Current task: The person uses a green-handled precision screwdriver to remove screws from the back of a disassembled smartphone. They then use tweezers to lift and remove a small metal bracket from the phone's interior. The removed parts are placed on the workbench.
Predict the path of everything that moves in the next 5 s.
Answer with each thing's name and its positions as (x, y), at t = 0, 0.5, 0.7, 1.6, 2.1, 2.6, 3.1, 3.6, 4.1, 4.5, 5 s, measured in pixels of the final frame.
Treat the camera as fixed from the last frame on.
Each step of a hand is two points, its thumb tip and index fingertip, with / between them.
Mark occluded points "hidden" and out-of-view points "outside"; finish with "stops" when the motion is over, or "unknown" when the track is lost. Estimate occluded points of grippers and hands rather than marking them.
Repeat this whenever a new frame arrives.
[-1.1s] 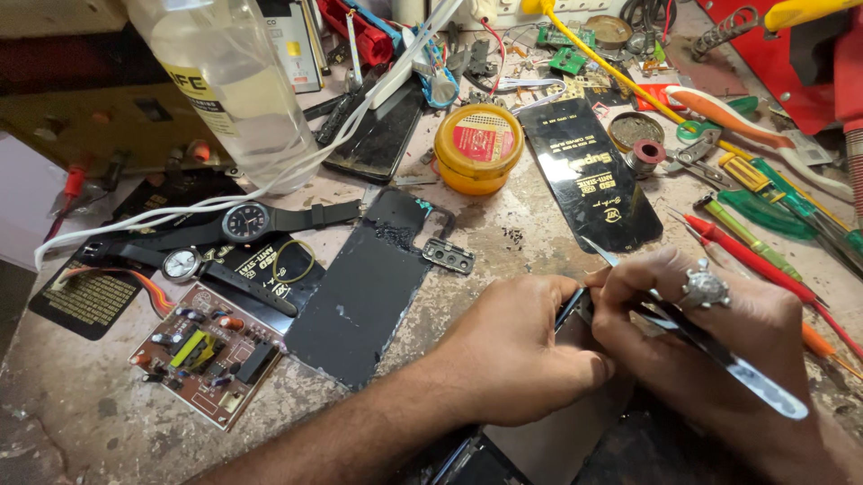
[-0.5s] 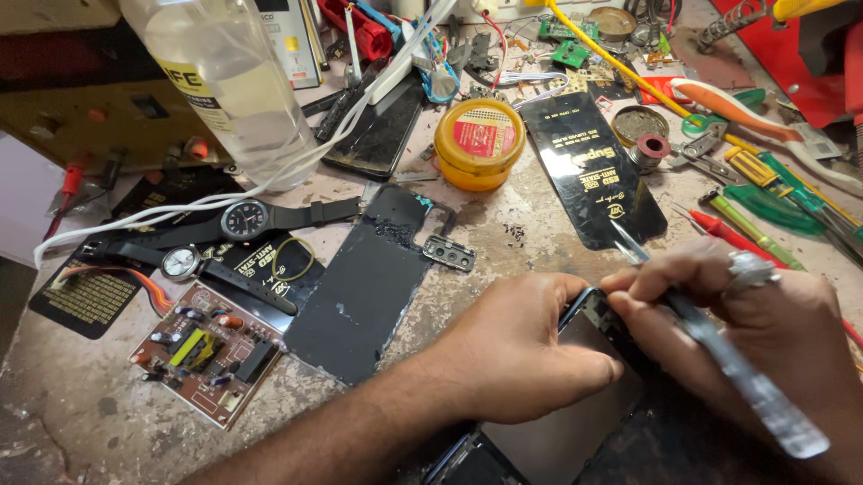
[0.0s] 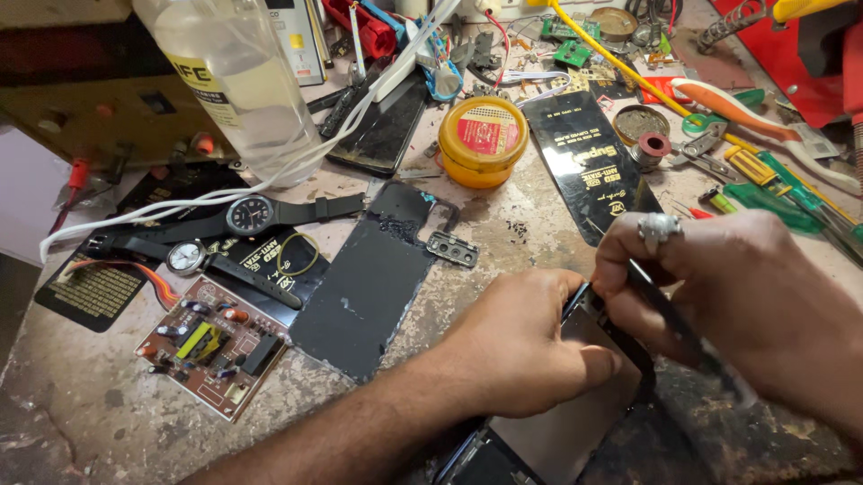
disassembled smartphone: (553, 420) (539, 420) (537, 417) (535, 420) (545, 402) (567, 415) (575, 416) (572, 412) (557, 415) (549, 418) (537, 409)
metal tweezers: (674, 321) (674, 317) (729, 305) (657, 338) (780, 352) (761, 333) (762, 363) (762, 364) (755, 396) (777, 345) (819, 320)
left hand: (608, 368)/(595, 328) (609, 369)/(599, 347) (607, 372)/(600, 345) (599, 365)/(590, 333) (618, 364)/(580, 297) (623, 389)/(593, 303) (617, 389)/(596, 317) (616, 392)/(612, 318) (612, 396)/(616, 305) (638, 383)/(643, 290) (604, 276)/(589, 259)
right hand: (612, 302)/(615, 276) (607, 295)/(617, 275) (630, 294)/(643, 281) (607, 311)/(620, 284) (703, 307)/(693, 273) (691, 326)/(713, 300) (675, 351)/(712, 333) (668, 350)/(703, 337) (666, 358)/(671, 342) (705, 329)/(758, 318) (782, 336)/(779, 303)

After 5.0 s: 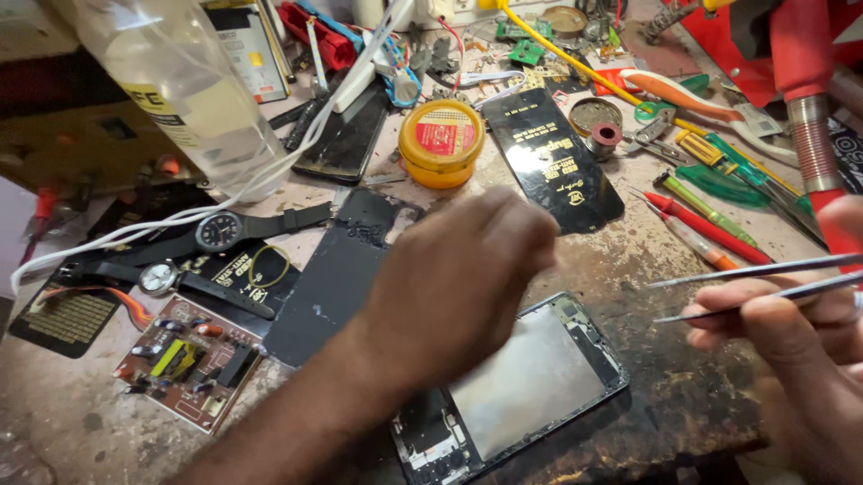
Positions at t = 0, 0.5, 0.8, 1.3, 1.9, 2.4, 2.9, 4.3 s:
disassembled smartphone: (512, 387) (512, 387) (512, 387) (512, 387) (512, 387) (512, 387) (569, 371) (532, 407)
metal tweezers: (769, 284) (652, 272) stops
green-handled precision screwdriver: (707, 210) (707, 210) (707, 210) (690, 204) (586, 255) (573, 248) (578, 237) (680, 370)
left hand: (551, 256)/(537, 242) (458, 192)/(424, 209) (433, 205)/(393, 204) (395, 243)/(362, 244) (462, 293)/(460, 278) (412, 335)/(380, 311) (598, 430)/(548, 309) (583, 348)/(546, 272)
right hand: (727, 301)/(722, 270) (696, 227)/(701, 205) (716, 216)/(706, 192) (717, 206)/(702, 178) (626, 255)/(694, 164) (611, 265)/(678, 176) (586, 289)/(668, 198) (596, 291)/(650, 197)

